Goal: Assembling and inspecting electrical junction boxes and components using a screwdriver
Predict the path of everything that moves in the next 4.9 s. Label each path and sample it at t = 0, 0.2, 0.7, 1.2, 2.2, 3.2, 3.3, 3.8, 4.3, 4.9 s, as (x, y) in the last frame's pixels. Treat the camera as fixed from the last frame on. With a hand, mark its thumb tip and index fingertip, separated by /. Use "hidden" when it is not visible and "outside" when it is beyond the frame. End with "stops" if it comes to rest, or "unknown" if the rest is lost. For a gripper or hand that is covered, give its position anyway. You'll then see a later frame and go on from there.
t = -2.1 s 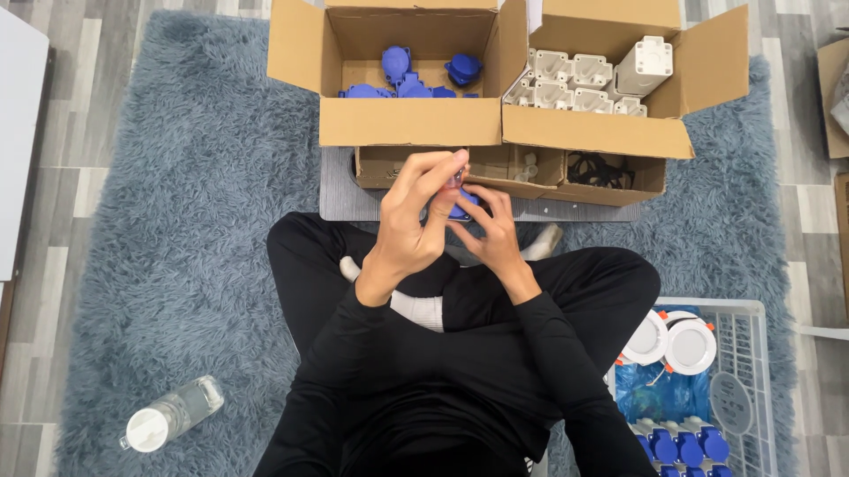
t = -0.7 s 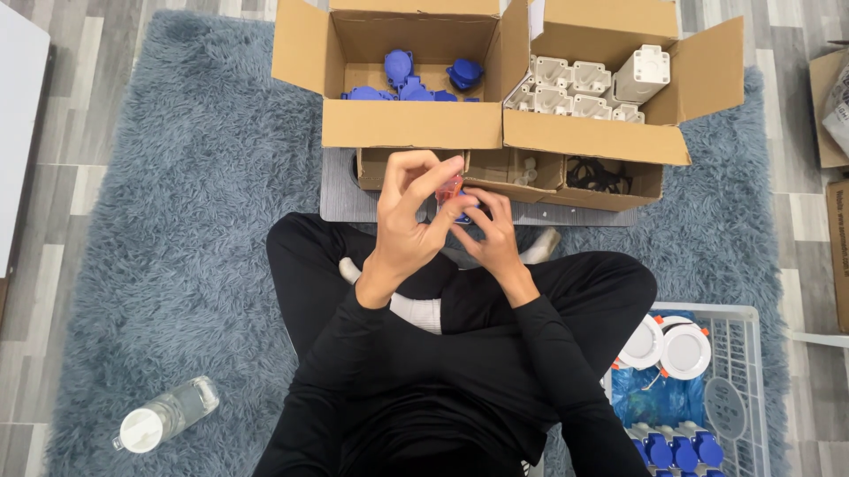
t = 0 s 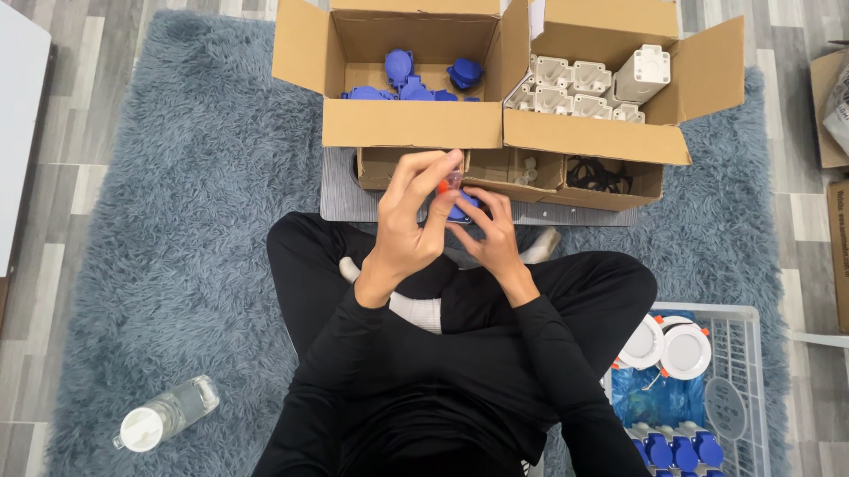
orange-handled screwdriver: (447, 187) (451, 187) (447, 186) (452, 188) (445, 186) (441, 194) (437, 194) (425, 222) (434, 372) (418, 383)
left hand: (457, 190)/(461, 152) (450, 191)/(457, 152) (452, 192)/(457, 152) (448, 189)/(464, 154) (453, 190)/(455, 153) (456, 207)/(443, 153) (459, 207)/(440, 150) (444, 245)/(422, 182) (437, 389)/(465, 360) (385, 467)/(394, 460)

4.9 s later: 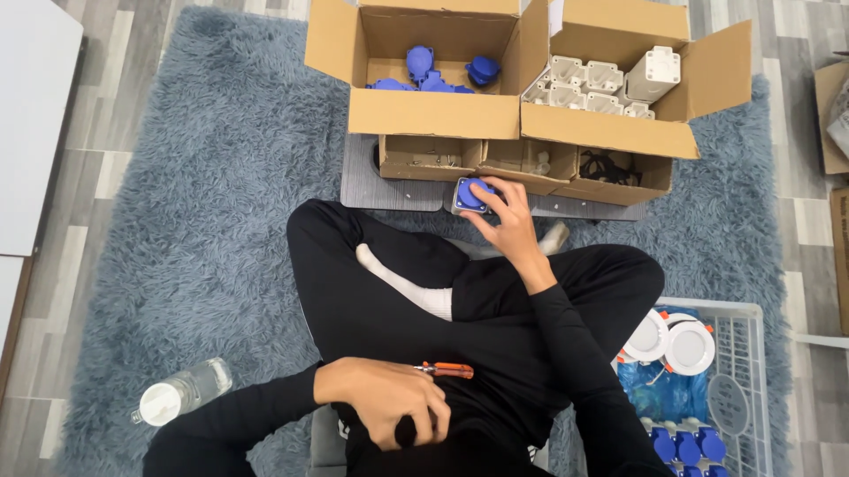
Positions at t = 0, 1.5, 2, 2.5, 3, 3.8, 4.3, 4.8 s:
white junction box with blue socket cap: (472, 196) (439, 276) (449, 271) (452, 281) stops
left hand: (396, 447)/(405, 441) (415, 256)/(444, 269) (442, 285)/(442, 246) (432, 259)/(456, 257) (458, 301)/(458, 255) (453, 291)/(459, 259) (458, 305)/(459, 245) (453, 291)/(457, 255)
right hand: (464, 213)/(471, 187) (431, 294)/(444, 255) (460, 284)/(467, 245) (453, 301)/(461, 261) (473, 286)/(473, 248) (459, 301)/(470, 250) (462, 298)/(472, 251) (455, 308)/(470, 251)

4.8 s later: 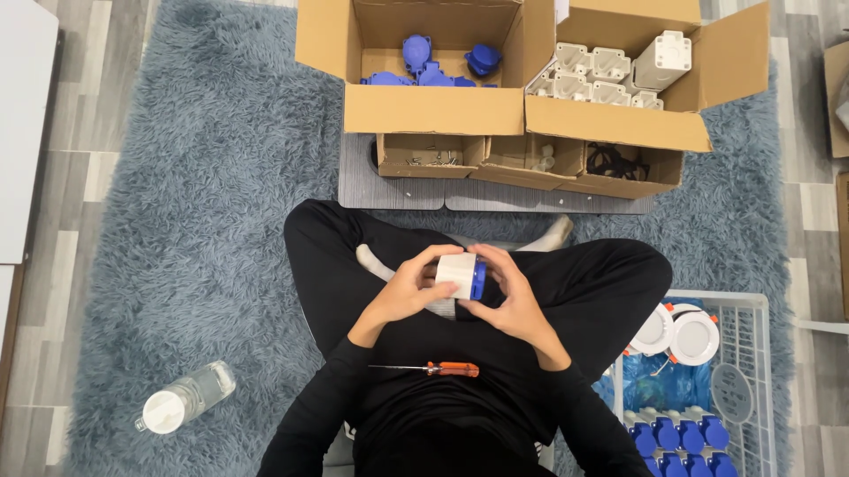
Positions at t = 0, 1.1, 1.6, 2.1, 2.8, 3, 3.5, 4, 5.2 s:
white junction box with blue socket cap: (460, 277) (464, 282) (467, 274) (465, 275) (462, 280) (460, 279) (462, 271) (464, 277) (477, 286)
left hand: (457, 288)/(461, 250) (458, 279)/(462, 256) (465, 301)/(464, 254) (457, 291)/(458, 247) (444, 271)/(458, 252) (445, 274)/(455, 249) (458, 297)/(455, 246) (444, 268)/(456, 247) (463, 287)/(472, 258)
right hand: (460, 304)/(474, 246) (462, 303)/(471, 259) (474, 289)/(480, 247) (465, 296)/(475, 251) (462, 299)/(467, 262) (460, 301)/(465, 264) (472, 286)/(474, 248) (467, 298)/(475, 256) (479, 303)/(483, 266)

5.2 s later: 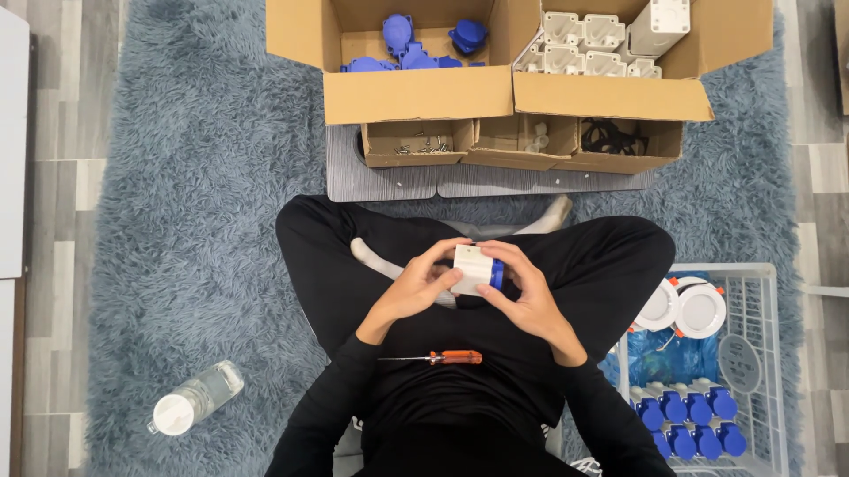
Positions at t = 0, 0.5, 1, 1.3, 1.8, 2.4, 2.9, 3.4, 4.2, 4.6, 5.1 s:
left hand: (462, 272)/(469, 241) (468, 285)/(472, 250) (462, 279)/(465, 242) (461, 279)/(466, 243) (459, 279)/(466, 243) (466, 297)/(465, 243) (453, 270)/(462, 243) (457, 276)/(464, 252) (456, 280)/(460, 247) (451, 268)/(458, 244) (454, 279)/(455, 242)
right hand: (479, 287)/(481, 249) (479, 290)/(484, 241) (473, 293)/(478, 251) (471, 295)/(477, 253) (470, 298)/(476, 253) (477, 285)/(483, 239) (469, 295)/(473, 257) (465, 300)/(467, 258) (469, 292)/(471, 252) (463, 298)/(467, 256) (462, 300)/(470, 247)

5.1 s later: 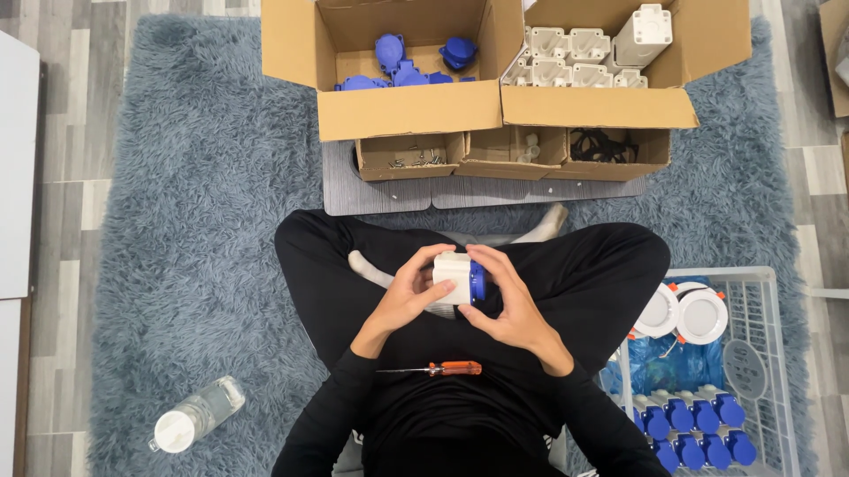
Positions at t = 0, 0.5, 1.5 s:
white junction box with blue socket cap: (458, 278) (460, 276) (692, 361)
right hand: (460, 306)/(466, 254) (465, 292)/(470, 250) (675, 364)/(708, 354)

